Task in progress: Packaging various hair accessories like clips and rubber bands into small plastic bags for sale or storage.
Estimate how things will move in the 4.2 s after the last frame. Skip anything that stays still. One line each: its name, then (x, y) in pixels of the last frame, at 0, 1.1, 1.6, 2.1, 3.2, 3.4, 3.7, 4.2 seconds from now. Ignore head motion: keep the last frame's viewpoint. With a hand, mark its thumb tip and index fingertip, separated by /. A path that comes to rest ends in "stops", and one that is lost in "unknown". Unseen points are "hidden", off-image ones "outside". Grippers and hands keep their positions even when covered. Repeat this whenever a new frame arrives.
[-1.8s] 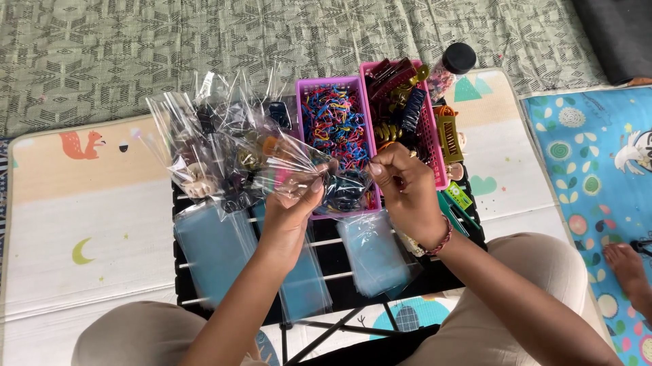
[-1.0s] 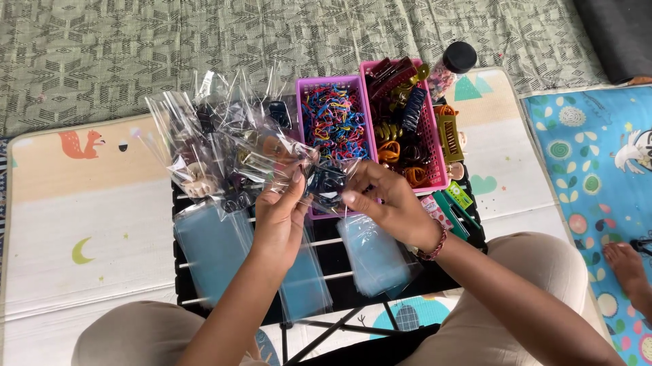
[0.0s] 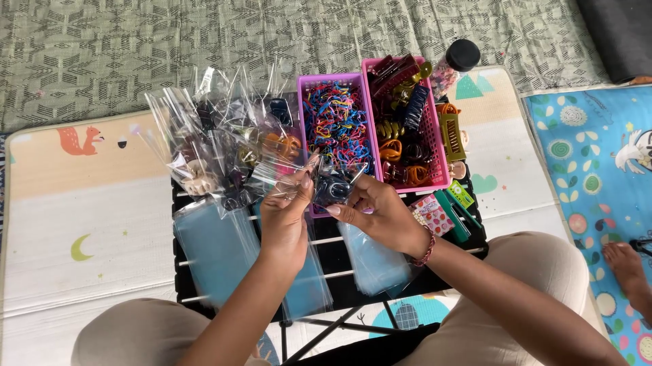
clear bag with dark navy claw clip: (317, 183) (318, 188) (325, 175) (321, 185) (309, 194) (315, 193) (320, 165) (317, 175)
left hand: (312, 178)/(310, 167) (268, 167)/(284, 146) (291, 173)/(325, 194) (277, 163)/(264, 135) (265, 161)/(269, 163) (274, 169)/(269, 150) (306, 190)/(294, 163) (343, 200)/(327, 162)
right hand: (336, 213)/(341, 202) (327, 214)/(329, 198) (338, 206)/(338, 194) (334, 217)/(336, 200) (345, 195)/(332, 184) (357, 186)/(343, 186) (374, 168)/(354, 169) (352, 194)/(343, 167)

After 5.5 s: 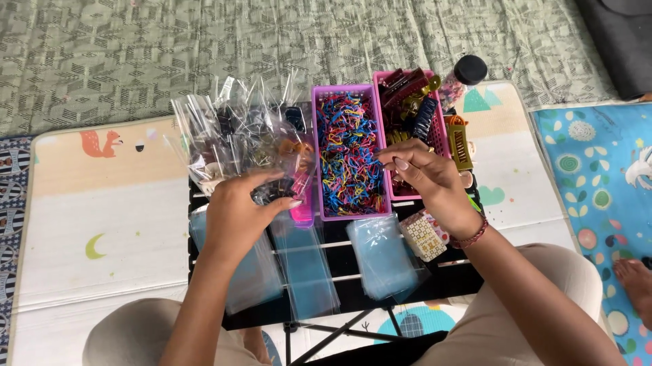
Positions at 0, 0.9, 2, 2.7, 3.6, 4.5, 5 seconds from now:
clear plastic bag: (242, 262) (242, 262) (242, 262) (239, 263) (337, 228) (336, 202) (344, 204)
left hand: (291, 203)/(278, 178) (265, 185)/(235, 135) (241, 166)/(186, 121) (165, 136)/(140, 113) (337, 205)/(339, 172) (324, 180)/(324, 183) (332, 190)/(329, 187)
right hand: (398, 158)/(378, 158) (387, 170)/(372, 165) (304, 290)/(284, 273) (255, 270)/(243, 251) (353, 223)/(340, 236) (392, 160)/(340, 187) (407, 181)/(367, 188)

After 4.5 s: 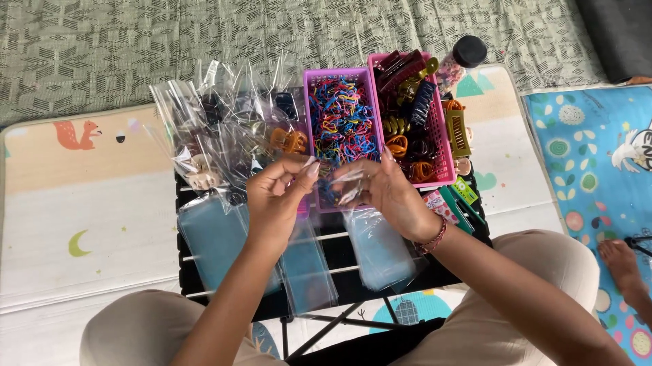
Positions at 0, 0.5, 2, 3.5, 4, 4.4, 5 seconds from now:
clear plastic bag: (334, 193) (343, 196) (354, 209) (351, 225) (358, 242) (358, 238) (359, 233)
dark brown claw clip: (422, 148) (422, 148) (422, 148) (422, 148) (416, 148) (417, 146) (378, 163)
left hand: (318, 170)/(318, 173) (327, 180)/(323, 178) (347, 205)/(342, 211) (322, 195)/(323, 205) (341, 211)/(340, 220) (343, 211)/(338, 220) (345, 209)/(342, 216)
right hand: (389, 149)/(335, 177) (406, 170)/(364, 178) (356, 182)/(358, 202) (429, 147)/(424, 137) (413, 161)/(412, 140) (417, 159)/(417, 137) (391, 182)/(370, 133)

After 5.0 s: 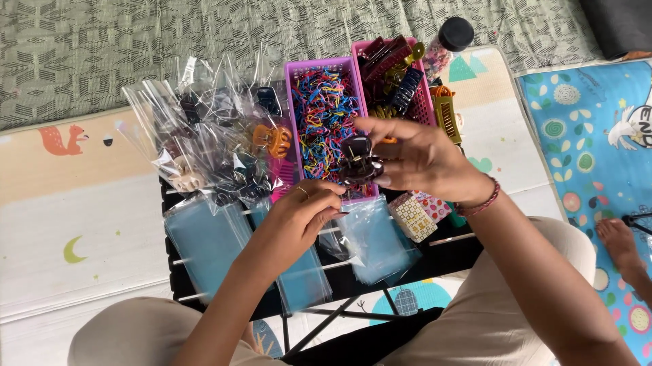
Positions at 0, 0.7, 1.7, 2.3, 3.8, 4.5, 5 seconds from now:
clear plastic bag: (347, 234) (348, 228) (345, 220) (345, 215) (337, 209) (332, 206) (329, 204)
dark brown claw clip: (360, 163) (342, 171) (345, 175) (340, 171) (342, 183) stops
left hand: (336, 207)/(334, 214) (332, 205)/(336, 207) (330, 198)/(331, 201) (330, 198)/(331, 201) (345, 204)/(337, 184) (344, 206)/(337, 183) (351, 212)/(330, 169)
right hand: (382, 177)/(359, 128) (354, 193)/(339, 152) (349, 196)/(342, 164) (343, 194)/(345, 129) (361, 202)/(339, 164) (354, 208)/(333, 163) (352, 205)/(334, 158)

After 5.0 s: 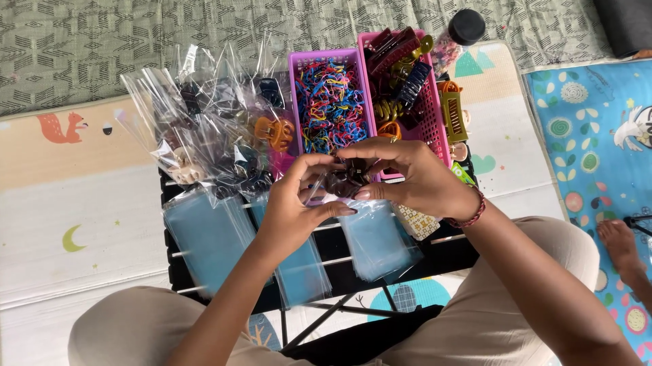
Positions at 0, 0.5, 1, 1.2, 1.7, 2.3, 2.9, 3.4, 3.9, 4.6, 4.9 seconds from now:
clear plastic bag: (333, 197) (334, 194) (335, 195) (333, 196) (331, 196) (329, 194) (323, 185) (332, 192) (334, 192) (342, 199) (342, 185)
dark brown claw clip: (346, 179) (342, 179) (345, 184) (345, 188) (336, 189) (328, 189) (309, 168) (322, 182) (327, 187) (341, 196) (345, 188)
left hand: (355, 206)/(334, 162) (352, 204)/(337, 174) (352, 206)/(341, 179) (354, 210)/(343, 184) (353, 205)/(341, 177) (354, 210)/(338, 167) (321, 185)/(318, 145) (335, 191)/(331, 160) (331, 182)/(327, 160) (346, 189)/(339, 167) (357, 211)/(337, 149)
right hand: (357, 199)/(339, 151) (352, 199)/(355, 155) (363, 187)/(362, 181) (360, 194)/(358, 189) (352, 191)/(351, 187) (353, 185)/(346, 189) (338, 213)/(327, 172) (322, 219)/(328, 219) (327, 216)/(328, 209) (326, 230)/(327, 212) (339, 224)/(340, 212)

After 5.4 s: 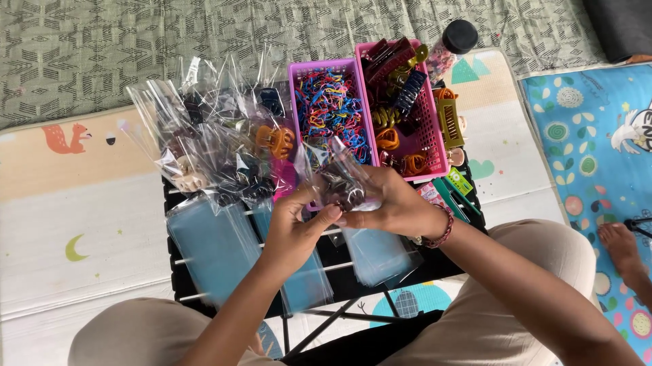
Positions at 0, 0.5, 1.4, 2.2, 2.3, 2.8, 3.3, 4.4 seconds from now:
clear plastic bag: (336, 180) (332, 183) (326, 186) (324, 187) (324, 188) (318, 192) (313, 191) (309, 181)
dark brown claw clip: (342, 189) (342, 187) (333, 191) (333, 194) (333, 195) (329, 198) stops
left hand: (341, 209)/(341, 204) (336, 200)/(335, 178) (328, 192)/(321, 162) (333, 191)/(326, 169) (330, 191)/(325, 174) (322, 183)/(322, 186) (318, 181)/(320, 182) (328, 192)/(321, 168)
right hand: (338, 226)/(333, 204) (346, 214)/(341, 184) (344, 206)/(334, 189) (343, 204)/(328, 191) (343, 206)/(328, 187) (339, 219)/(324, 183) (335, 223)/(322, 188) (338, 221)/(327, 174)

